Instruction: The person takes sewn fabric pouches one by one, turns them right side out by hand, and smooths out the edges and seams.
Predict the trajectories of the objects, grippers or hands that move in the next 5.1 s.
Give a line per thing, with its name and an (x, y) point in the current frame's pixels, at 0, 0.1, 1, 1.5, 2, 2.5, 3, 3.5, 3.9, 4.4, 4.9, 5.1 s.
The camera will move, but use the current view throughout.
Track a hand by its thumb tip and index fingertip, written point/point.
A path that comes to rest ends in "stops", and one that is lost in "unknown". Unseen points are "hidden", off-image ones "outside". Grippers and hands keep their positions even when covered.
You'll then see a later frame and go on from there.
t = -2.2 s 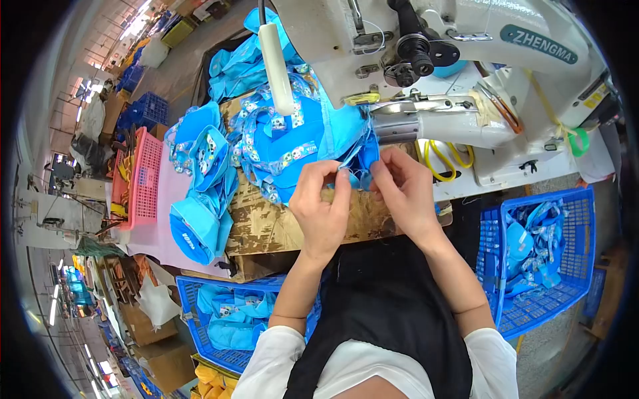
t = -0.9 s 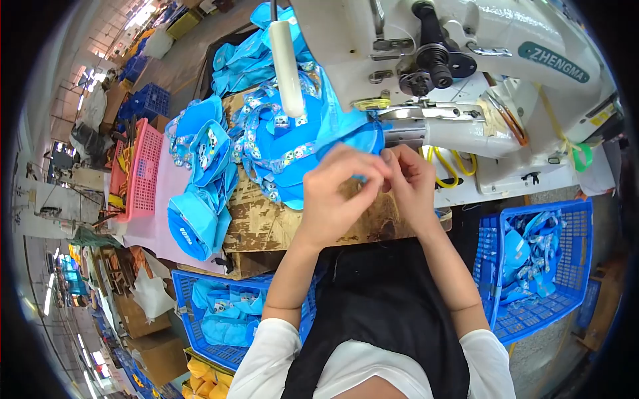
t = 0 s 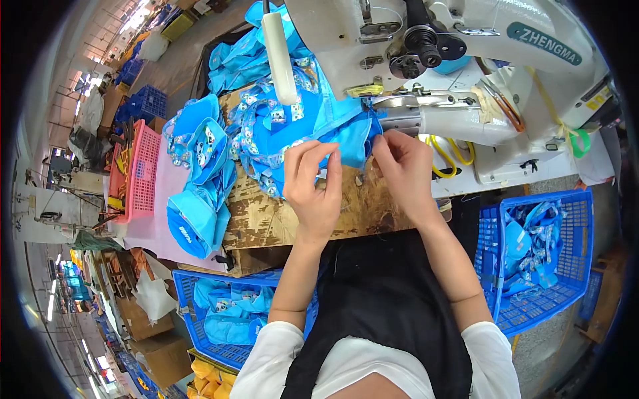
light blue inside-out fabric pouch: (347, 132) (345, 131) (332, 108) (320, 108) (341, 131) (341, 133) (345, 133) (347, 138) stops
left hand: (338, 157)/(336, 148) (335, 158)/(334, 148) (359, 147)/(364, 129) (367, 137)/(373, 122) (330, 125)/(316, 108) (327, 122)/(315, 107) (328, 121)/(320, 111) (328, 115)/(319, 107) (334, 118)/(323, 111) (349, 110)/(332, 99) (346, 111)/(335, 104) (344, 115)/(332, 103)
right hand: (367, 143)/(375, 160) (365, 142)/(380, 161) (354, 159)/(351, 172) (353, 154)/(351, 168) (358, 149)/(352, 169) (358, 149)/(354, 170) (367, 138)/(360, 161) (369, 133)/(366, 159) (376, 147)/(375, 171) (365, 149)/(372, 173) (377, 167)/(382, 185) (404, 178)/(404, 181)

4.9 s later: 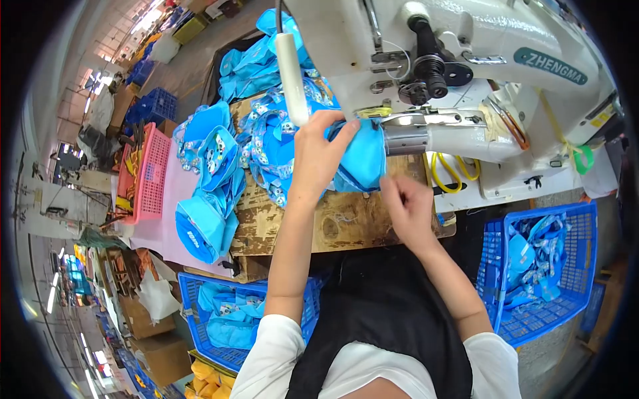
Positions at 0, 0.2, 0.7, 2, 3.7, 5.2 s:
light blue inside-out fabric pouch: (359, 155) (360, 157) (357, 153) (359, 149) (336, 151) (367, 158)
left hand: (355, 128)/(344, 120) (353, 133)/(342, 120) (359, 136)/(349, 126) (363, 136)/(347, 113) (353, 157)/(353, 146) (368, 160)/(368, 144)
right hand: (384, 184)/(388, 201) (410, 194)/(410, 197) (378, 170)/(383, 170) (382, 162)/(380, 171) unknown

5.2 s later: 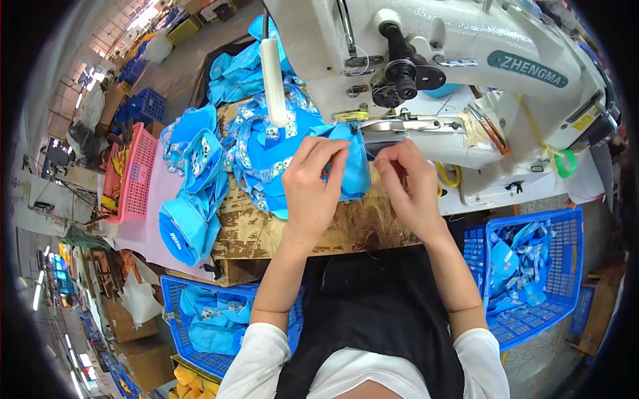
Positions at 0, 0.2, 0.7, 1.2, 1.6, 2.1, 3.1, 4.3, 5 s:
light blue inside-out fabric pouch: (345, 162) (344, 160) (345, 156) (344, 154) (337, 158) (338, 161) (335, 161) (336, 162) (340, 173)
left hand: (347, 164)/(346, 148) (338, 155)/(334, 137) (347, 167)/(340, 152) (352, 167)/(348, 159) (327, 153)/(313, 136) (340, 148)/(322, 125) (336, 136)/(326, 123) (335, 122)/(323, 107) (360, 156)/(337, 120)
right hand: (380, 169)/(377, 163) (381, 159)/(380, 156) (394, 203)/(391, 198) (417, 182)/(415, 167) (380, 166)/(383, 165) (389, 208)/(389, 204) (355, 158)/(356, 174) (377, 182)/(375, 185) unknown

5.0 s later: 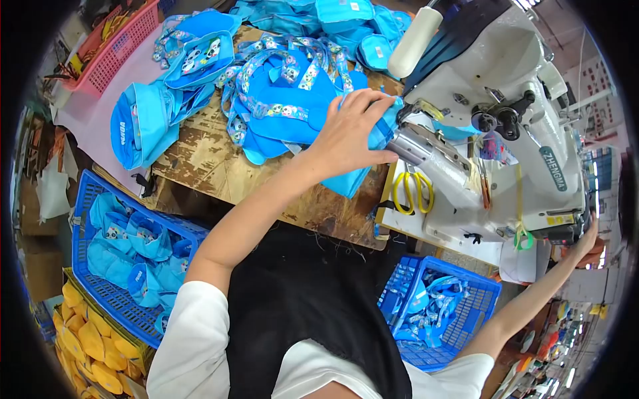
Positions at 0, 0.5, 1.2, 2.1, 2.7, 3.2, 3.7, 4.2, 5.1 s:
light blue inside-out fabric pouch: (361, 148) (313, 136) (351, 31) (313, 239) (334, 235) (338, 243) (342, 242) (339, 236) (344, 208)
left hand: (388, 144)/(392, 103) (327, 106)/(338, 82) (357, 19)/(359, 9) (301, 198)/(303, 176) (326, 204)/(325, 186) (333, 215)/(332, 199) (327, 196)/(330, 196) (310, 183)/(321, 195) (326, 238)/(323, 221)
right hand: (592, 226)/(593, 218) (596, 239)/(599, 233) (454, 40)/(398, 30) (468, 115)/(460, 116) (391, 207)/(382, 208) (380, 230)/(370, 234) (382, 228)/(372, 235) (388, 224)/(378, 231) (380, 219)/(371, 217)

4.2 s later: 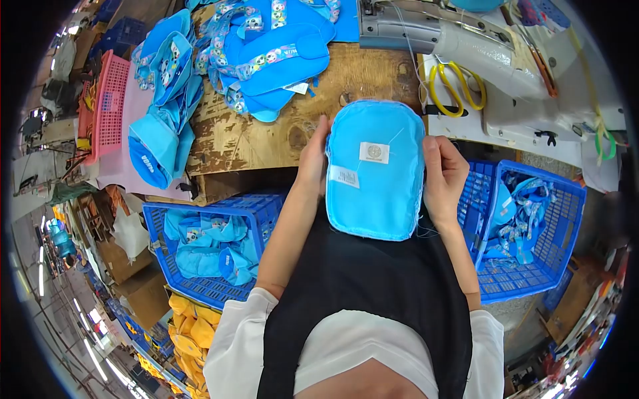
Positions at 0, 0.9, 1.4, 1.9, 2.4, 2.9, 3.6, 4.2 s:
light blue inside-out fabric pouch: (374, 170) (368, 134) (361, 140) (380, 165) (375, 163) hidden hidden hidden
blue back panel with patterned straps: (275, 45) (275, 45) (275, 45) (275, 45) (275, 45) (275, 45) (270, 43) (290, 39)
left hand: (322, 120)/(346, 125) (361, 175)/(348, 158) (303, 157)/(293, 142) (306, 154)/(324, 139) (292, 145)/(306, 147) outside (298, 79)/(299, 57) (244, 61)/(257, 46)
right hand: (424, 141)/(417, 153) (414, 135)/(404, 135) (426, 134)/(414, 138) (449, 125)/(432, 123) (421, 128)/(418, 119) (412, 137)/(409, 133) (400, 133)/(396, 129) (343, 122)/(331, 106)

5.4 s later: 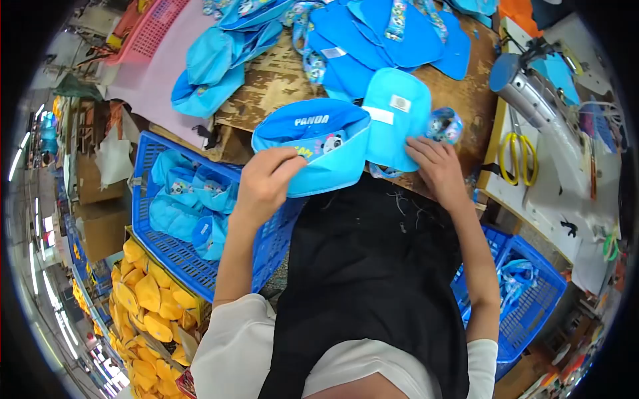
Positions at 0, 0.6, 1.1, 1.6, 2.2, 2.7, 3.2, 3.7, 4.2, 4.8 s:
blue back panel with patterned straps: (396, 118) (462, 72) (405, 151) (432, 150) (446, 154) (447, 162) (451, 195) (460, 182) (467, 158) (468, 106)
blue panda-print pouch body: (313, 147) (350, 206) (398, 202) (425, 204) (437, 211) (438, 216) (431, 245) (439, 232) (451, 194) (471, 84)
left hand: (293, 169)/(300, 157) (342, 225)/(351, 222) (396, 187)/(403, 184) (436, 186)/(441, 184) (445, 187)/(449, 185) (436, 191)/(442, 187) (430, 228)/(434, 223) (450, 210)/(450, 201) (474, 158)/(481, 129) (502, 21)/(514, 13)
right hand: (419, 166)/(409, 148) (479, 69)/(483, 68) (431, 186)/(432, 184) (458, 198)/(462, 195) (479, 213)/(485, 213) (477, 221)/(485, 224) (480, 257)/(488, 261) (489, 249)/(498, 257) (503, 210)/(517, 213) (519, 103)/(530, 115)

